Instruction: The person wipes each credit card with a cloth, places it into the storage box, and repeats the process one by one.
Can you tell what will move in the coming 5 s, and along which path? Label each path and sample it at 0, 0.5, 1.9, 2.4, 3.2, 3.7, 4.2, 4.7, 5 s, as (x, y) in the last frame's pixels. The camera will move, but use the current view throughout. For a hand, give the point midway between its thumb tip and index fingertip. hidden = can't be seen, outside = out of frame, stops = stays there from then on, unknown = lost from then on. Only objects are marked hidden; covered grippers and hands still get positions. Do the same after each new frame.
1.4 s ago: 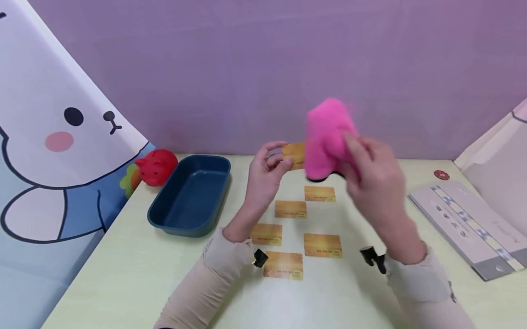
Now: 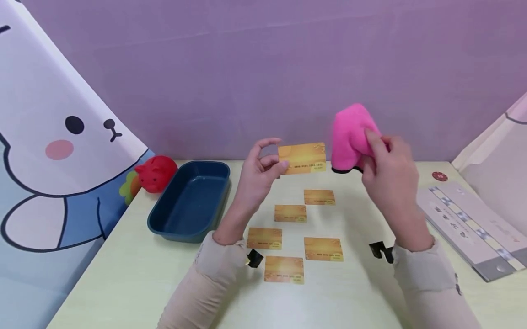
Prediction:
pink cloth with black trim: (355, 138) (369, 127) (302, 163) (319, 158) (303, 159) (304, 165) (313, 160) (336, 149) (348, 144)
left hand: (284, 153) (284, 155) (290, 160) (292, 158) (288, 160) (292, 161) (294, 161) (289, 155) (279, 149)
right hand: (366, 142) (384, 133) (311, 168) (333, 163) (314, 165) (308, 174) (322, 168) (348, 154) (360, 149)

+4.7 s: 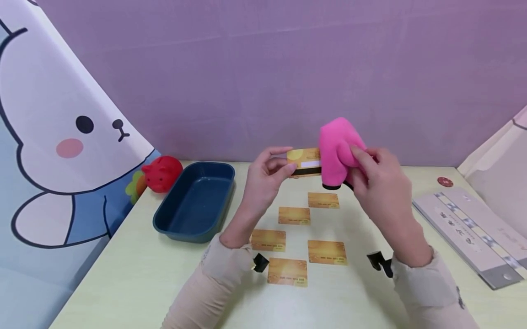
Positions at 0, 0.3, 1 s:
pink cloth with black trim: (341, 152) (353, 147) (364, 141)
gold credit card: (307, 163) (301, 155) (262, 141)
left hand: (293, 158) (283, 151) (243, 132)
right hand: (352, 157) (364, 152) (376, 148)

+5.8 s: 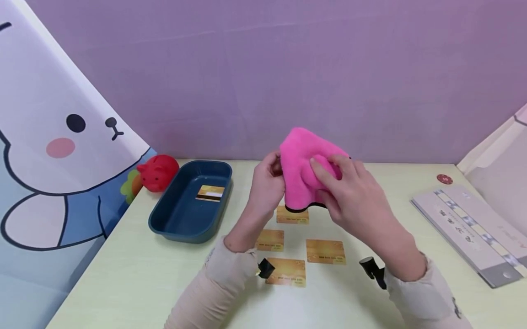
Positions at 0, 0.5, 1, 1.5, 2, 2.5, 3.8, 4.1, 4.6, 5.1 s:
pink cloth with black trim: (309, 166) (342, 148) (316, 156) (313, 163) (324, 158) (366, 139) (377, 134) (326, 154) (311, 166) (348, 149)
gold credit card: hidden (302, 156) (300, 160) (298, 163) (297, 167) (302, 155) (296, 150) (294, 158) (301, 160) (307, 161)
left hand: (290, 163) (286, 152) (290, 157) (297, 165) (297, 160) (282, 151) (278, 145) (294, 157) (299, 166) (292, 156)
right hand: (315, 178) (351, 157) (330, 166) (316, 177) (331, 168) (379, 146) (389, 144) (333, 165) (319, 174) (360, 155)

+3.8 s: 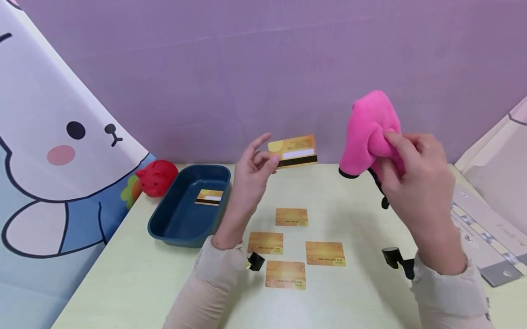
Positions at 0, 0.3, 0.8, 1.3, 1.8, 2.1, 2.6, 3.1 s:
pink cloth with black trim: (371, 134) (322, 154) (308, 167) (344, 149) (322, 156) (304, 169) (321, 159) (345, 150)
gold credit card: (292, 152) (291, 160) (298, 161) (304, 162) (293, 164) (294, 165) (294, 166) (307, 165)
left hand: (275, 147) (291, 159) (296, 167) (289, 158) (291, 161) (296, 166) (295, 163) (291, 160)
right hand: (384, 143) (329, 165) (316, 175) (356, 155) (329, 165) (308, 178) (330, 167) (357, 155)

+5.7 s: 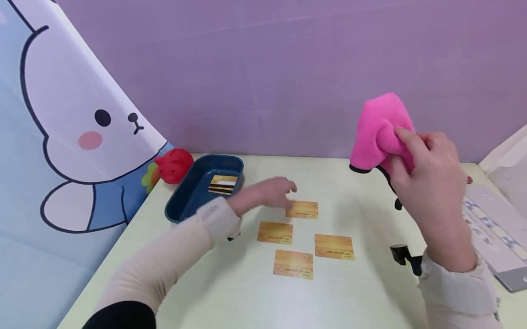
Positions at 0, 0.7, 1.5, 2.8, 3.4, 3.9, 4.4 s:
pink cloth with black trim: (382, 133) (379, 134) (390, 131) (330, 155) (373, 136) (319, 161) (336, 154)
gold credit card: (302, 210) (306, 207) (312, 151) hidden (306, 143) (308, 149) (310, 155)
left hand: (291, 197) (298, 209) (300, 145) (311, 157) (290, 140) (310, 154) (312, 155)
right hand: (397, 141) (396, 141) (408, 140) (335, 165) (384, 145) (322, 169) (344, 161)

